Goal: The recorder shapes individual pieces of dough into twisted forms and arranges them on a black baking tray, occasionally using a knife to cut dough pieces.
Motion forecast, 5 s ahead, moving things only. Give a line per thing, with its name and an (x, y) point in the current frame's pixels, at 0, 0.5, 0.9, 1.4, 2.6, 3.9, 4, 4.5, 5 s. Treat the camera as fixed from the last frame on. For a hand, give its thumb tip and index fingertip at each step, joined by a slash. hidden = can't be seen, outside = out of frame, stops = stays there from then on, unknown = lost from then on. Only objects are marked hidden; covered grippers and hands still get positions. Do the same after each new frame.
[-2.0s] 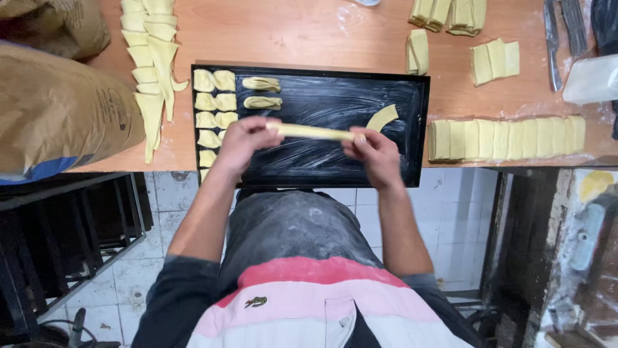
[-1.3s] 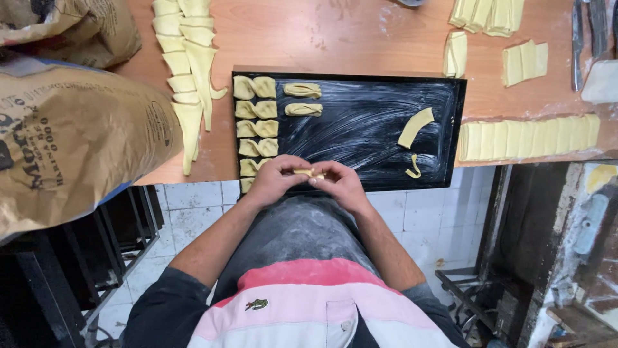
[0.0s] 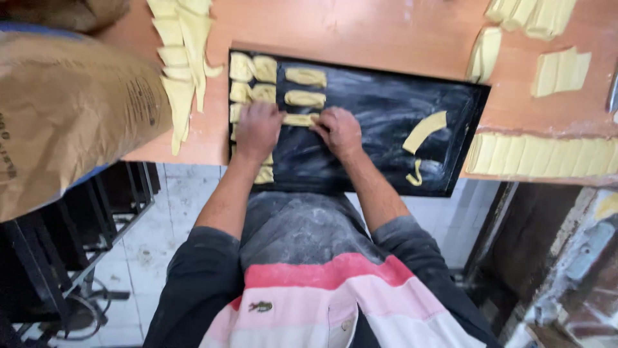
folded dough strip: (300, 120) (318, 115) stops
folded dough strip: (424, 130) (424, 130) (424, 130) (424, 130) (423, 144) (399, 127) (390, 131) (368, 150) (328, 178)
folded dough strip: (305, 99) (305, 95) (304, 92) (325, 95) stops
folded dough strip: (306, 76) (306, 76) (306, 76) (313, 70) (331, 75) stops
left hand: (283, 117)/(283, 114) (288, 104)/(282, 84) (285, 93)/(288, 87) (299, 76)/(299, 50) (418, 163)/(414, 131) (408, 156)/(401, 127) (390, 152)/(388, 128) (357, 151)/(358, 142) (308, 195)/(319, 175)
right hand: (311, 128)/(315, 121) (315, 107)/(322, 87) (315, 101)/(317, 89) (325, 84)/(330, 66) (441, 148)/(443, 141) (410, 148)/(415, 127) (394, 151)/(407, 128) (378, 169)/(375, 146) (340, 186)/(335, 171)

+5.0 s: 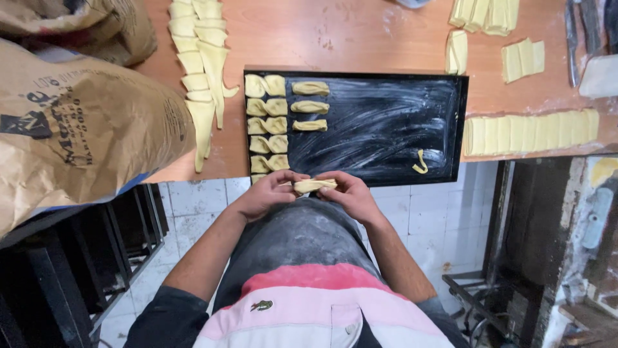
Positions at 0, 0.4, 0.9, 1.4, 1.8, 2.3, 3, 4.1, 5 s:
folded dough strip: (314, 185) (306, 156) (298, 150) (296, 150) (300, 147) stops
thin dough scrap: (421, 163) (421, 163) (421, 163) (421, 163) (421, 163) (430, 152) (488, 52) stops
folded dough strip: hidden hidden hidden hidden hidden hidden (460, 53) (345, 192) (303, 187)
left hand: (294, 197)/(303, 179) (291, 155)/(294, 149) (283, 155)/(285, 143) (284, 155)/(280, 145) (286, 151)/(283, 139) (342, 186)/(342, 172) (331, 198)/(327, 188) (321, 202)/(330, 192) (294, 192)/(296, 183)
right hand: (323, 187)/(318, 175) (315, 163)/(315, 151) (314, 159)/(311, 144) (310, 159)/(313, 146) (333, 161)/(337, 142) (438, 151)/(445, 143) (460, 61)/(470, 66) (377, 194)/(366, 184) (314, 197)/(314, 186)

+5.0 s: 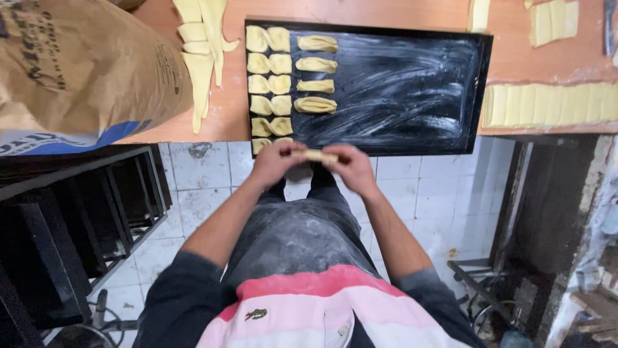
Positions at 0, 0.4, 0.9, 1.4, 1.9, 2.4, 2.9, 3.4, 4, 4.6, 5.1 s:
folded dough strip: (314, 155) (302, 126) (331, 124) stops
folded dough strip: hidden hidden hidden hidden hidden (478, 13) (387, 114) (426, 101) (391, 145) (355, 167) (342, 148)
dough strip bow: hidden hidden hidden hidden hidden hidden (418, 109) (500, 119) (465, 78) stops
left hand: (304, 159)/(306, 150) (292, 133)/(293, 123) (304, 148)/(305, 129) (317, 146)/(310, 126) (327, 143)/(323, 121) (345, 140)/(339, 123) (385, 122)/(382, 119) (425, 97)/(428, 93) (393, 143)/(387, 134) (332, 179)/(343, 167) (294, 151)/(299, 149)
right hand: (325, 164)/(325, 153) (311, 135)/(313, 125) (434, 67)/(436, 69) (481, 44)/(482, 33) (461, 36)/(462, 28) (497, 1)/outside (436, 106)/(430, 104) (538, 123)/(518, 111) (403, 148)/(402, 145) (378, 167)/(370, 160) (393, 163)/(378, 155)

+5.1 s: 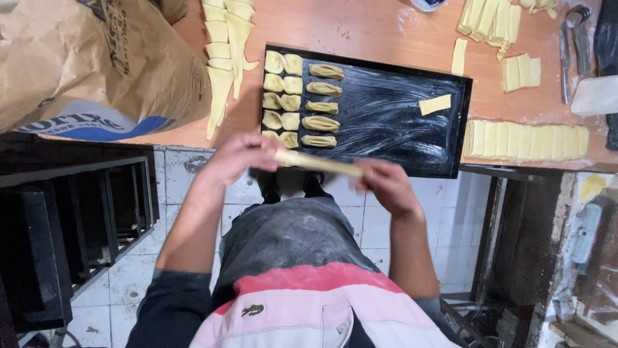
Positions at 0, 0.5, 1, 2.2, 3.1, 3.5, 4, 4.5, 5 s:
folded dough strip: (319, 162) (319, 163) (302, 193) (300, 168) (291, 168) stops
dough strip bow: (435, 104) (435, 104) (435, 104) (420, 114) (383, 127) (344, 96) (338, 79) (335, 80) (335, 87)
left hand: (274, 161)/(279, 159) (304, 182)/(310, 168) (287, 199)/(290, 191) (288, 168)/(286, 167) (374, 140)/(373, 140) (336, 97)/(330, 88) (330, 83)/(324, 76) (320, 99)/(325, 89) (315, 108)/(325, 92)
right hand: (364, 178)/(352, 171) (324, 176)/(328, 157) (313, 201)/(311, 192) (420, 121)/(432, 118) (384, 130)/(384, 122) (347, 106)/(347, 102) (342, 86)/(348, 80) (343, 90)/(346, 79) (346, 107)/(341, 96)

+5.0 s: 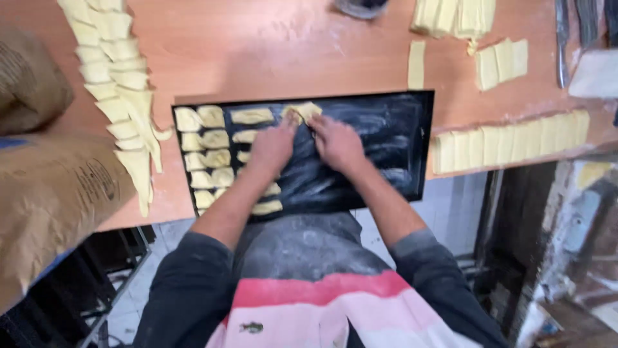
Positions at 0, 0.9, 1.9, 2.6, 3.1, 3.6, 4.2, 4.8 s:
dough strip bow: (416, 65) (419, 60) (340, 164) (307, 135) (298, 138) (294, 139) (307, 123) (307, 123)
flat dough strip: hidden hidden hidden hidden hidden hidden outside (415, 30)
small stack of dough strips: (425, 15) (425, 15) (425, 15) (425, 15) (425, 15) (425, 15) outside (417, 32)
left hand: (283, 137)/(292, 116) (355, 178)/(362, 168) (330, 165)/(330, 157) (299, 134)/(291, 130) (278, 157)/(287, 144) (270, 162)/(288, 147) (281, 211)/(285, 190) (295, 206)/(296, 188)
right hand: (317, 136)/(309, 123) (409, 75)/(425, 79) (342, 170)/(347, 161) (310, 138)/(316, 130) (313, 151)/(312, 143) (311, 165)/(301, 144) outside (416, 31)/outside

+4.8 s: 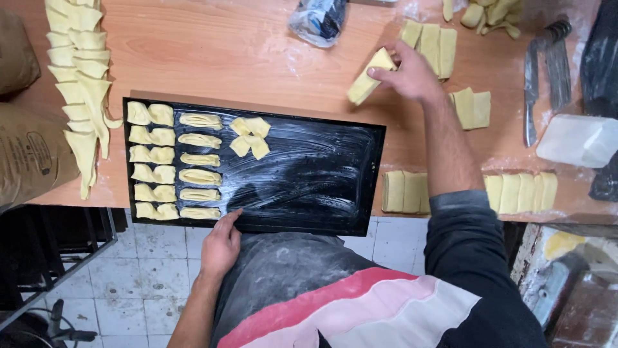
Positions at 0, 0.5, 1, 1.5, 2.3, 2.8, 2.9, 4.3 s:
flat dough strip: (371, 76) (353, 102) (401, 79) (329, 88) (303, 75) stops
dough strip bow: hidden hidden hidden hidden (349, 98) (351, 102) (359, 106) (318, 209)
small stack of dough strips: (372, 79) (352, 105) (364, 95) stops
left hand: (234, 229)/(239, 210) (241, 233)/(245, 214) (244, 235)/(247, 216) (243, 233)/(246, 214) (280, 194)/(287, 180) (345, 105)/(341, 95) (339, 107)/(338, 97) (312, 232)/(316, 201)
right hand: (369, 78)/(384, 50) (351, 114)/(350, 93) (403, 76)/(411, 67) (353, 73)/(358, 63) (351, 99)/(354, 91) (360, 103)/(361, 97) (381, 99)/(380, 93) (318, 212)/(325, 194)

